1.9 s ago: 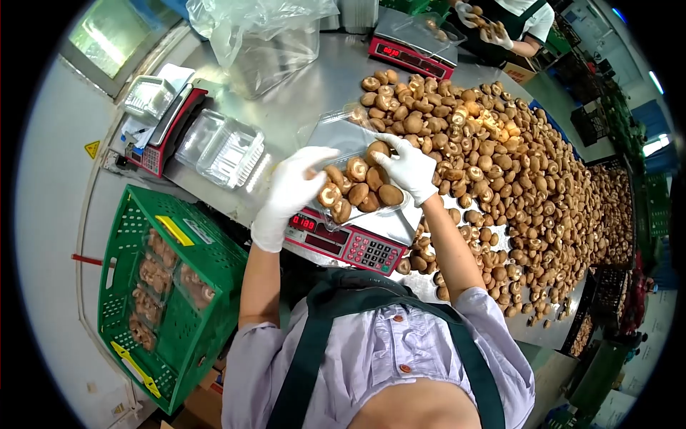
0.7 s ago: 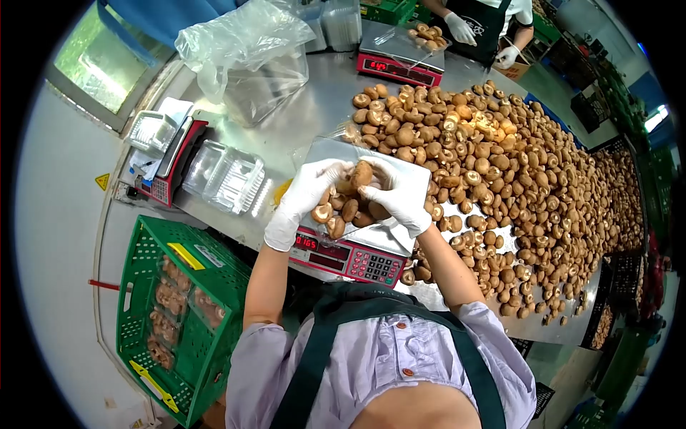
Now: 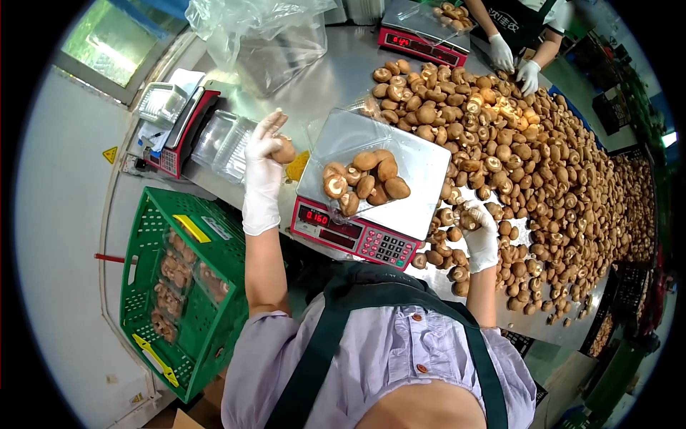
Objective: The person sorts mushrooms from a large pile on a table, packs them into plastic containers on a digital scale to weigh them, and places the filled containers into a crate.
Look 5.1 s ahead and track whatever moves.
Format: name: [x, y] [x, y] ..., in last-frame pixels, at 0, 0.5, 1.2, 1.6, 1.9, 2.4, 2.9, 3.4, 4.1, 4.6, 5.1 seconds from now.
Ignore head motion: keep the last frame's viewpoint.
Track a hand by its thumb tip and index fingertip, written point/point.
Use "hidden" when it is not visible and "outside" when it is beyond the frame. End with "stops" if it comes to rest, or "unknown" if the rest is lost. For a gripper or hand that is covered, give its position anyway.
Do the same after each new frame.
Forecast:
clear plastic clamshell container: [362, 178] [362, 178] [364, 180] [371, 178] [367, 179] [373, 209] [345, 246] [154, 322] [191, 277] hidden hidden
clear plastic clamshell container: [225, 145] [225, 145] [225, 145] [225, 145] [225, 145] [225, 145] [225, 145] [225, 145] [225, 145] [248, 150] [191, 115]
brown mushroom: [283, 150] [360, 175] [360, 175] [360, 175] [360, 175] hidden hidden hidden hidden hidden hidden
left hand: [276, 138]/[278, 113] [350, 145]/[344, 121] [306, 129]/[306, 123] [322, 172]/[325, 154] [338, 217]/[333, 210] [345, 226]/[331, 203] [324, 255]/[303, 214] [151, 335]/[146, 319] [190, 193]/[189, 190] [246, 165]/[244, 164] [192, 132]/[192, 127]
right hand: [474, 210]/[469, 205] [469, 203]/[459, 201] [407, 195]/[414, 179] [431, 176]/[430, 171] [418, 197]/[418, 190] [428, 213]/[428, 206] [382, 249]/[378, 231] [336, 276]/[330, 269] [350, 258]/[347, 251] [398, 278]/[399, 272] [419, 291]/[417, 285]

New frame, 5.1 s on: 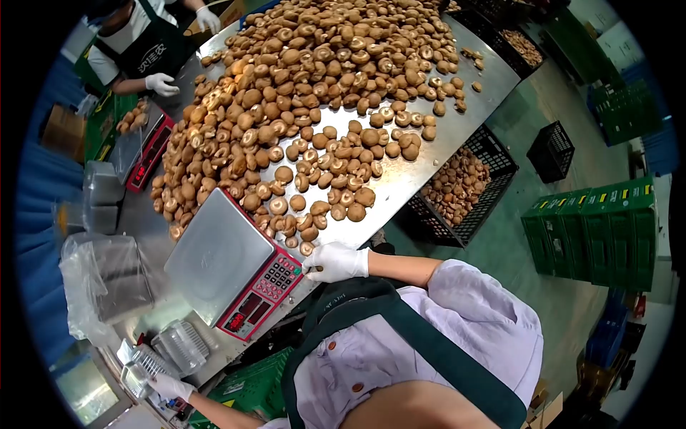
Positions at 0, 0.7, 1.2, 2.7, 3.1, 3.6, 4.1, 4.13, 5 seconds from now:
clear plastic clamshell container: [145, 367] [210, 267] stops
pair of brown mushrooms: hidden hidden hidden hidden hidden [302, 186] [311, 199] [300, 203] [200, 273]
left hand: [153, 373]/[151, 371] [234, 290]/[222, 266] [365, 176]/[349, 146] [354, 188]/[329, 169] [285, 206]/[267, 206] [312, 187]/[291, 177] [297, 191]/[302, 186] [283, 199]/[286, 195] [263, 200]/[256, 194]
right hand: [312, 277]/[309, 273] [373, 150]/[367, 133] [396, 127]/[387, 132] [359, 141]/[354, 133] [358, 143]/[353, 135] [336, 144]/[326, 145] [334, 160]/[323, 152] [336, 155]/[326, 148] [339, 144]/[336, 140]

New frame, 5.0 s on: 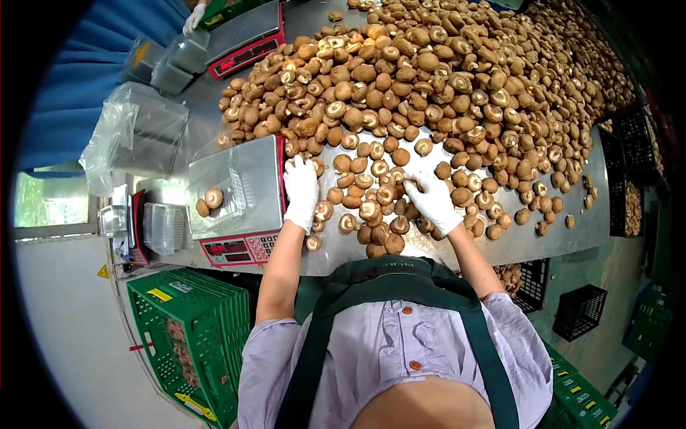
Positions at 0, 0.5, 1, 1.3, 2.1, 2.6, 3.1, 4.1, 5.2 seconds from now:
brown mushroom: hidden hidden hidden [322, 211] [353, 189] [337, 208] [337, 208] [337, 208] hidden
handful of brown mushrooms: hidden hidden hidden hidden hidden hidden [393, 226] [410, 211] [380, 236]
left hand: [308, 174]/[307, 164] [219, 189]/[207, 175] [332, 219]/[317, 201] [352, 233]/[325, 208] [352, 198]/[355, 170] [392, 254]/[407, 249] [389, 218]/[401, 212] [415, 222]/[411, 201] [392, 213]/[394, 206]
right hand: [407, 186]/[407, 178] [378, 218]/[377, 200] [466, 199]/[468, 190] [455, 201]/[469, 182] [467, 232]/[474, 224] [423, 233]/[432, 215] [449, 232]/[452, 222] [465, 221]/[470, 205] [446, 227]/[451, 214]

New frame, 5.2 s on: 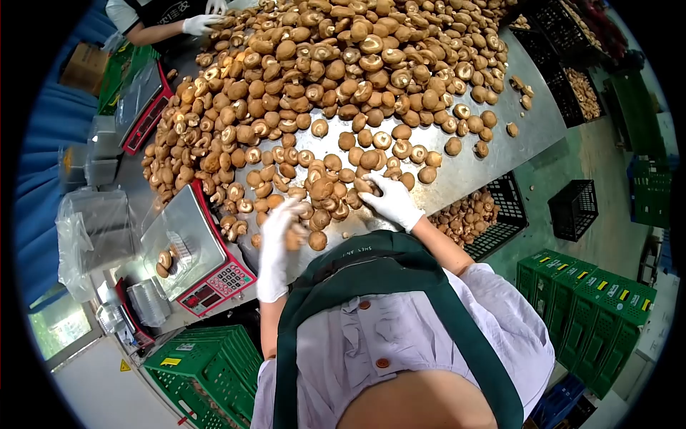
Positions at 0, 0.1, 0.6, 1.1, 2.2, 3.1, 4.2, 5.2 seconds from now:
handful of brown mushrooms: [294, 233] [327, 227] [326, 219] [342, 223] [333, 226] [168, 253] [166, 260] [166, 260]
left hand: [293, 208]/[298, 199] [326, 205]/[337, 199] [316, 207]/[327, 197] [325, 199]/[348, 201] [323, 212]/[342, 201] [164, 250]/[145, 246] [251, 213]/[226, 211] [273, 189]/[254, 178]
right hand: [364, 195]/[366, 179] [360, 195]/[359, 182] [385, 144]/[386, 133] [355, 201]/[351, 189] [347, 154]/[354, 131] [312, 163]/[311, 146] [251, 162]/[254, 151] [256, 175]/[252, 166]

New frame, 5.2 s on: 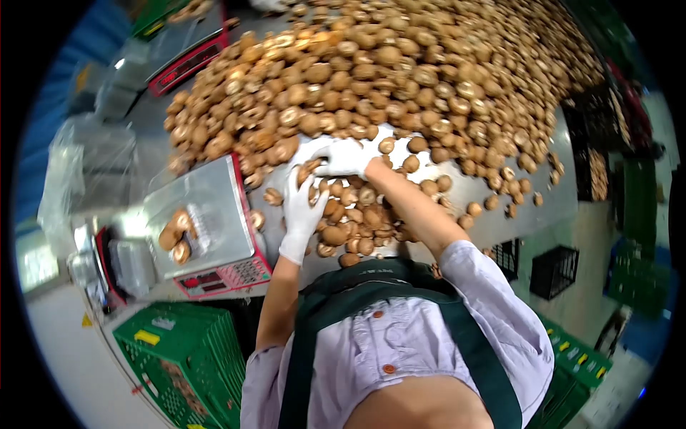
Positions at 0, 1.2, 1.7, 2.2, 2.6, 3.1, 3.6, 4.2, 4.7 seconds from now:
small heap of mushrooms: [354, 214] [444, 246] [494, 264] hidden hidden hidden hidden hidden hidden
left hand: [327, 193]/[310, 175] [431, 236]/[433, 211] [498, 270]/[502, 253] [349, 242]/[344, 221] [360, 224]/[354, 201] [420, 245]/[430, 222] [463, 276]/[472, 264] [461, 239]/[468, 236] [417, 224]/[425, 212]
right hand: [316, 174]/[311, 161] [446, 220]/[445, 215] [514, 255]/[513, 248] [478, 196]/[481, 188] [452, 198]/[452, 176] [448, 202]/[453, 183] [469, 233]/[469, 225] [488, 237]/[490, 231] [482, 201]/[483, 196]

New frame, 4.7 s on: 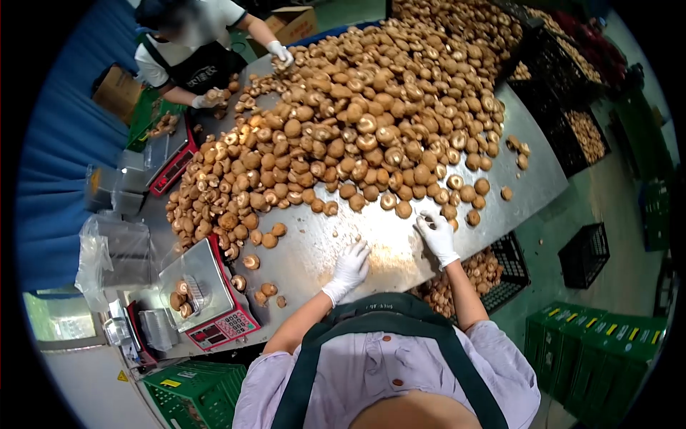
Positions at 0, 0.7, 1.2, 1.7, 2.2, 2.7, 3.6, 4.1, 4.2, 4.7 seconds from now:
large heap of mushrooms: [391, 134] [354, 105] [332, 105] [278, 133] [272, 197] [290, 236] stops
left hand: [365, 261]/[369, 249] [385, 153]/[395, 124] [365, 143]/[359, 119] [286, 166]/[270, 148] [269, 225]/[250, 207] [297, 303]/[284, 281] [273, 277]/[268, 270] [293, 321]/[309, 315] [294, 324]/[311, 317] [283, 291]/[277, 278]
right hand: [419, 220]/[422, 215] [387, 84]/[388, 81] [349, 98]/[353, 95] [275, 144]/[280, 128] [279, 211]/[270, 185] [342, 279]/[334, 256] [366, 286]/[368, 271] [316, 277]/[315, 266] [315, 269]/[316, 261] [310, 255]/[312, 247]

